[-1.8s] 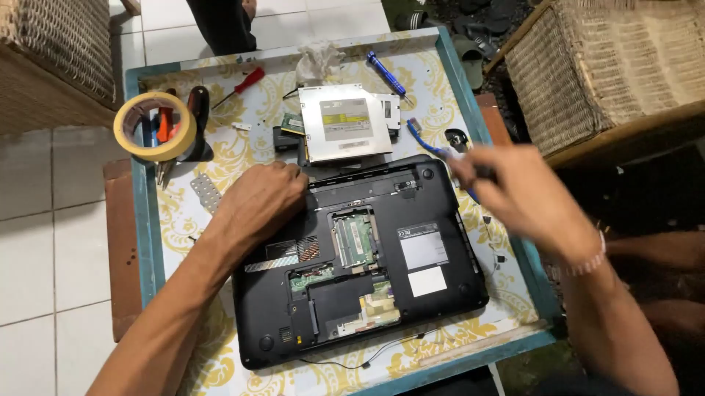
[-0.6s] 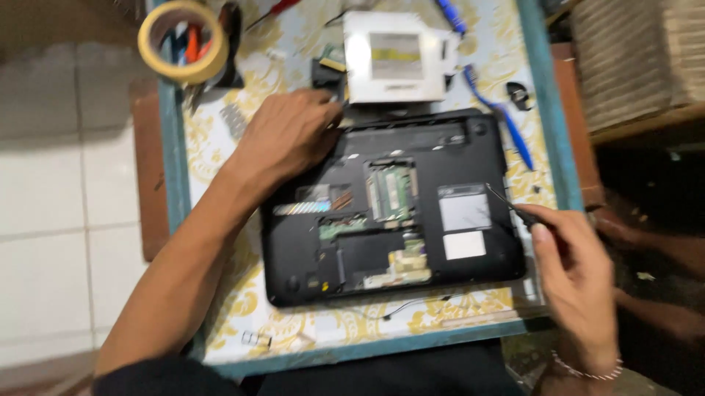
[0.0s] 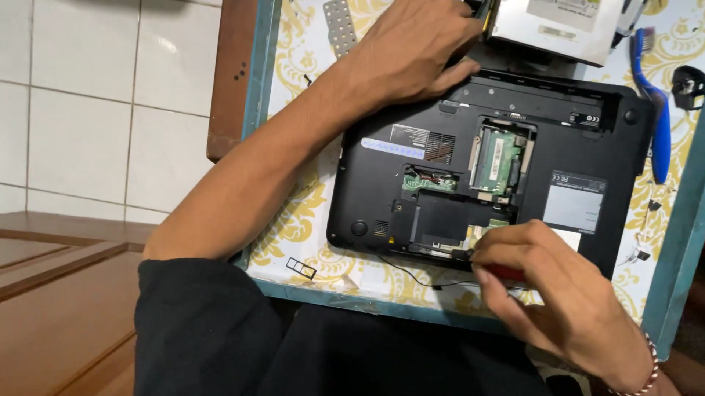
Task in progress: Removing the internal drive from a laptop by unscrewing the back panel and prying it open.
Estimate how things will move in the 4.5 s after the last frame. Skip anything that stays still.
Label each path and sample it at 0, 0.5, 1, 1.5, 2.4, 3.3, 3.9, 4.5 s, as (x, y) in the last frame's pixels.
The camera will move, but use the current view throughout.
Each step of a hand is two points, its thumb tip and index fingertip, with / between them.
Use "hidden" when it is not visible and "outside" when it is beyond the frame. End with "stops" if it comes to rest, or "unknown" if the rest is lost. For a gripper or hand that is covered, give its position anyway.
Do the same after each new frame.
screwdriver with red and black handle: (496, 268) (507, 216) (398, 218) (376, 151) hidden hidden hidden hidden
left hand: (474, 67)/(458, 44) (463, 66)/(441, 55) (474, 70)/(456, 42) (479, 66)/(457, 36) (470, 63)/(433, 55) (478, 61)/(431, 53) outside/(402, 17) (461, 2)/(400, 20)
right hand: (476, 277)/(477, 258) (498, 226)/(514, 208) (392, 230)/(390, 206) (385, 170)/(371, 134) (345, 148)/(330, 153) (321, 176)/(302, 171) (363, 174)/(311, 169) (308, 171)/(325, 136)

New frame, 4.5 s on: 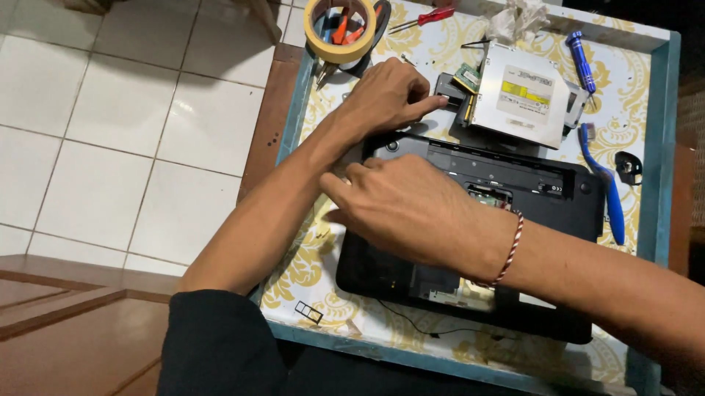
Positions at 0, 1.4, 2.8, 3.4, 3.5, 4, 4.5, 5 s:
screwdriver with red and black handle: hidden hidden (427, 162) (551, 136) (595, 130) (582, 138) (568, 140) (644, 130)
left hand: (447, 99)/(401, 108) (449, 99)/(402, 106) (448, 93)/(416, 111) (475, 143)/(484, 141) (468, 103)/(482, 98) (361, 80)/(352, 75) (329, 137)/(336, 125) (432, 115)/(415, 107)
right hand: (328, 218)/(345, 192) (358, 213)/(334, 206) (415, 170)/(405, 148) (553, 131)/(560, 119) (589, 126)/(602, 114) (583, 135)/(593, 128) (570, 135)/(578, 132) (655, 122)/(666, 118)

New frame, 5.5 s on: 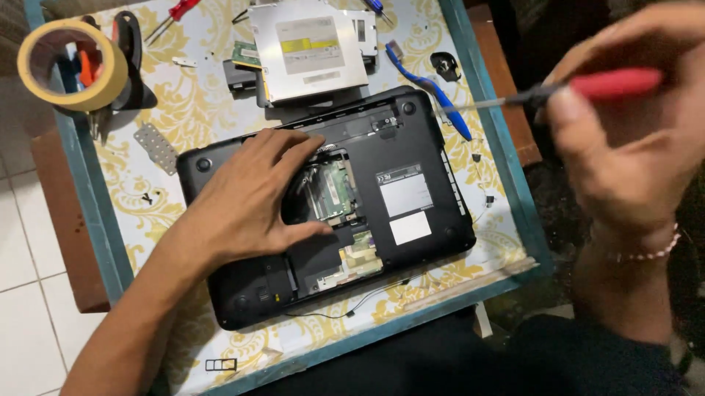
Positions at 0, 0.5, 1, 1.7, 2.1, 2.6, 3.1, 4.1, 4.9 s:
screwdriver with red and black handle: (562, 93) (533, 257) (486, 260) (431, 251) (466, 245) (421, 261) (406, 267) (398, 266) hidden
left hand: (333, 233)/(321, 136) (332, 231)/(321, 142) (337, 228)/(320, 145) (331, 224)/(315, 148) (297, 195)/(290, 165) (304, 206)/(295, 155) (279, 181)/(288, 164) (266, 164)/(274, 144) (263, 151)/(268, 135)
right hand: (562, 85)/(611, 42) (528, 258)/(546, 242) (480, 258)/(496, 244) (428, 251)/(448, 227) (463, 241)/(490, 216) (414, 274)/(418, 250) (412, 293)/(442, 284) (415, 302)/(406, 259) (419, 286)/(383, 267)

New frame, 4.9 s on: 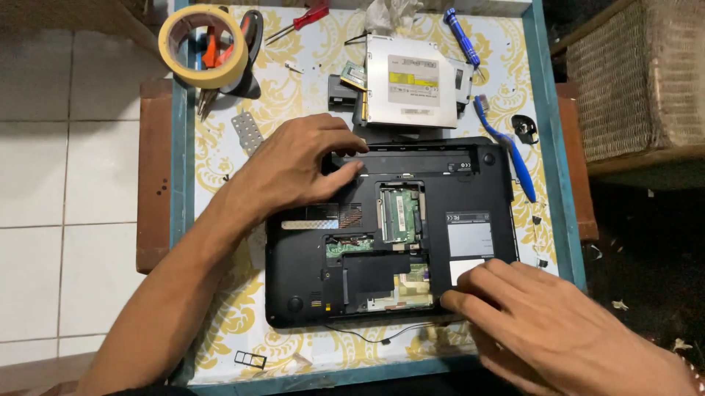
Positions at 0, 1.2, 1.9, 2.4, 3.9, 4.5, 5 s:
left hand: (361, 164)/(364, 150) (355, 143)/(358, 129) (361, 147)/(366, 135) (361, 148)/(367, 140) (360, 154)/(363, 142) stops
right hand: (478, 330)/(445, 302) (440, 334)/(447, 286) (451, 312)/(460, 290) (472, 325)/(445, 305) (483, 326)/(442, 304) (484, 327)/(455, 311) (467, 315)/(466, 309)

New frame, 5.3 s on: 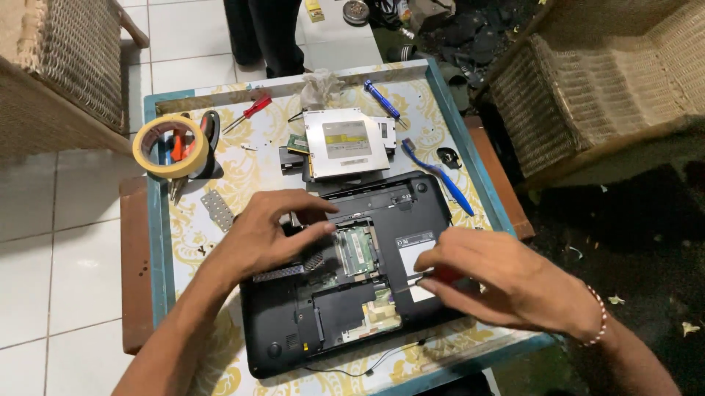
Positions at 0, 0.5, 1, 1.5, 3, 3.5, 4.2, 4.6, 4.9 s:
screwdriver with red and black handle: (434, 274) (410, 220) (414, 200) (415, 192) (397, 199) (400, 200) (450, 158) (459, 163) (459, 159)
left hand: (333, 227)/(337, 212) (356, 245)/(374, 238) (310, 216)/(307, 218) (195, 244)/(197, 243) (206, 246)/(205, 242) (208, 250)/(206, 242) (343, 225)/(334, 196) (344, 227)/(340, 204) (341, 228)/(335, 211)
right hand: (424, 289)/(420, 272) (401, 216)/(397, 204) (407, 200)/(405, 186) (402, 195)/(398, 185) (390, 196)/(391, 180) (392, 197)/(394, 181) (441, 157)/(454, 136) (458, 165)/(457, 144) (458, 159)/(454, 139)

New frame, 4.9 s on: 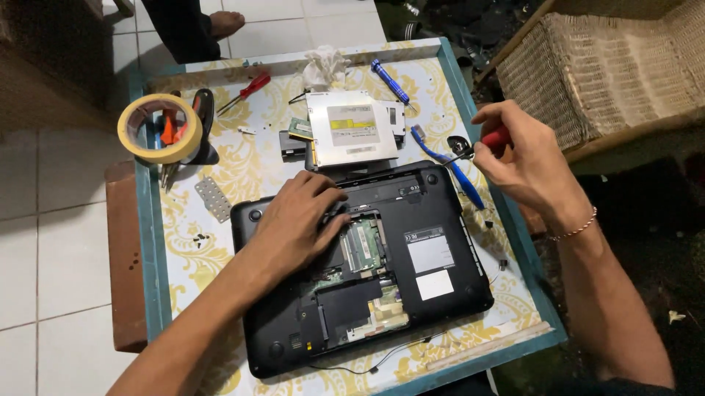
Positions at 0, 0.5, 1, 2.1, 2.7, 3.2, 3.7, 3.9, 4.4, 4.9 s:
screwdriver with red and black handle: (480, 146) (492, 164) (498, 188) hidden (476, 197) (476, 196) (481, 193) (485, 195) (480, 202) (479, 202)
right hand: (479, 146)/(475, 124) (490, 164)/(485, 140) (497, 187)/(489, 163) (469, 191)/(500, 200) (475, 180)/(472, 179) (475, 199)/(464, 184) (468, 207)/(466, 186) (479, 200)/(460, 182) (483, 184)/(470, 162) (477, 193)/(465, 172)

